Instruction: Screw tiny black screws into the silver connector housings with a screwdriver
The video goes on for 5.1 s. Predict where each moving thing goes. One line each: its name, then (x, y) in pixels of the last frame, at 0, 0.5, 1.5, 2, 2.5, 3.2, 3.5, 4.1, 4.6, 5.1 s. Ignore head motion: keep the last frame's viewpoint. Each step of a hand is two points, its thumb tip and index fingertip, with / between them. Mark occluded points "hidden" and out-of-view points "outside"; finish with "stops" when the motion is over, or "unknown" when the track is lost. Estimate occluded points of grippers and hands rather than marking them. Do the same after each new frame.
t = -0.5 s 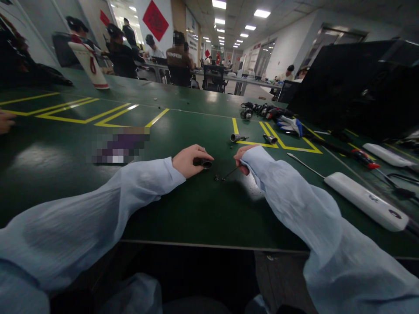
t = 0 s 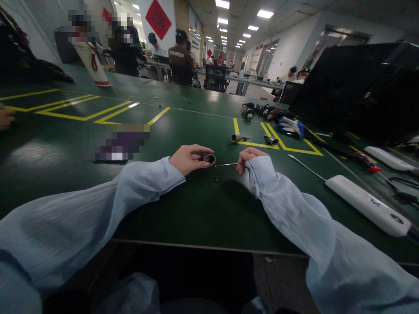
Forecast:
purple-handled screwdriver: (238, 163) (231, 168) (237, 169) (237, 174) (236, 163) (226, 168) (226, 168) (242, 170) (239, 172) (238, 174)
silver connector housing: (209, 160) (209, 158) (204, 159) (206, 157) (206, 156) (205, 157) (205, 159) (206, 162) (212, 170) (211, 171)
left hand: (211, 166)/(213, 153) (213, 162)/(214, 151) (208, 159)/(208, 153) (206, 159)/(208, 151) (206, 158)/(208, 149) (209, 158)/(209, 151) (209, 158)/(210, 153) (209, 162)/(210, 156) (216, 169)/(214, 163) (216, 171)/(215, 164)
right hand: (238, 154)/(240, 162) (228, 164)/(227, 173) (233, 159)/(234, 174) (233, 158)/(237, 175) (239, 151)/(237, 164) (222, 165)/(220, 173) (221, 166)/(220, 173) (239, 155)/(240, 171) (235, 156)/(238, 171) (233, 159)/(236, 174)

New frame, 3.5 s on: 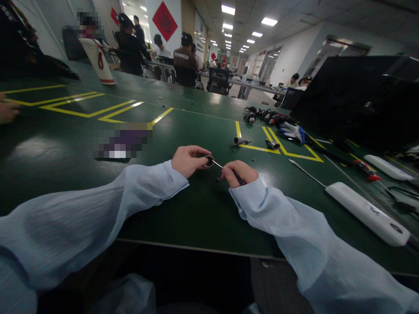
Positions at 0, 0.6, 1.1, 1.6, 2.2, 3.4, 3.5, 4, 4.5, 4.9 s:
purple-handled screwdriver: (228, 171) (244, 174) (241, 175) (240, 177) (243, 174) (234, 180) (234, 180) (234, 178) (225, 140) (221, 133)
silver connector housing: (208, 161) (208, 165) (213, 172) (213, 174) (212, 165) (212, 169) (212, 169) (205, 157) (195, 123) (206, 128)
left hand: (211, 160)/(213, 155) (211, 164)/(212, 158) (218, 172)/(216, 165) (217, 173)/(217, 166) (213, 168)/(214, 157) (214, 168)/(214, 164) (214, 168)/(214, 164) (207, 157)/(207, 149) (200, 129)/(197, 120) (213, 134)/(209, 128)
right hand: (223, 169)/(221, 176) (241, 159)/(242, 174) (238, 160)/(239, 175) (235, 163)/(238, 177) (245, 159)/(243, 174) (231, 174)/(228, 186) (231, 175)/(229, 187) (233, 175)/(229, 184) (221, 139)/(223, 140) (221, 129)/(222, 131)

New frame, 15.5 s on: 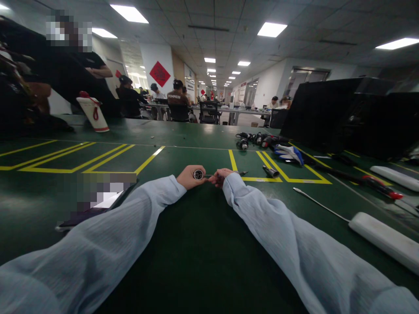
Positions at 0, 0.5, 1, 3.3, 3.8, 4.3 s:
purple-handled screwdriver: (215, 177) (215, 178) hidden hidden hidden (274, 206)
left hand: (207, 180)/(204, 178) (207, 180)/(204, 179) (210, 181)/(204, 179) (228, 227)/(222, 227) (227, 228)/(221, 228) (226, 222)/(221, 224)

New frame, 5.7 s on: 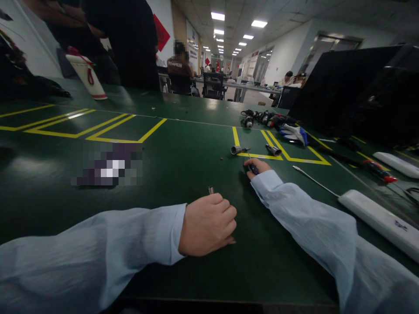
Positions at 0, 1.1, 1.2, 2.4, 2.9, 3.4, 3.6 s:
purple-handled screwdriver: (252, 167) (248, 209) (248, 210) (241, 215) (240, 219) (256, 215) (252, 219)
silver connector housing: hidden (210, 199) (212, 198) (208, 190) stops
left hand: (235, 239)/(225, 226) (213, 208)/(222, 198) (214, 207)/(222, 197) (214, 195)/(218, 181) stops
right hand: (250, 173)/(244, 165) (236, 186)/(248, 216) (235, 186)/(247, 216) (231, 218)/(230, 226) (227, 221)/(229, 228) (242, 196)/(254, 231) (235, 200)/(254, 234)

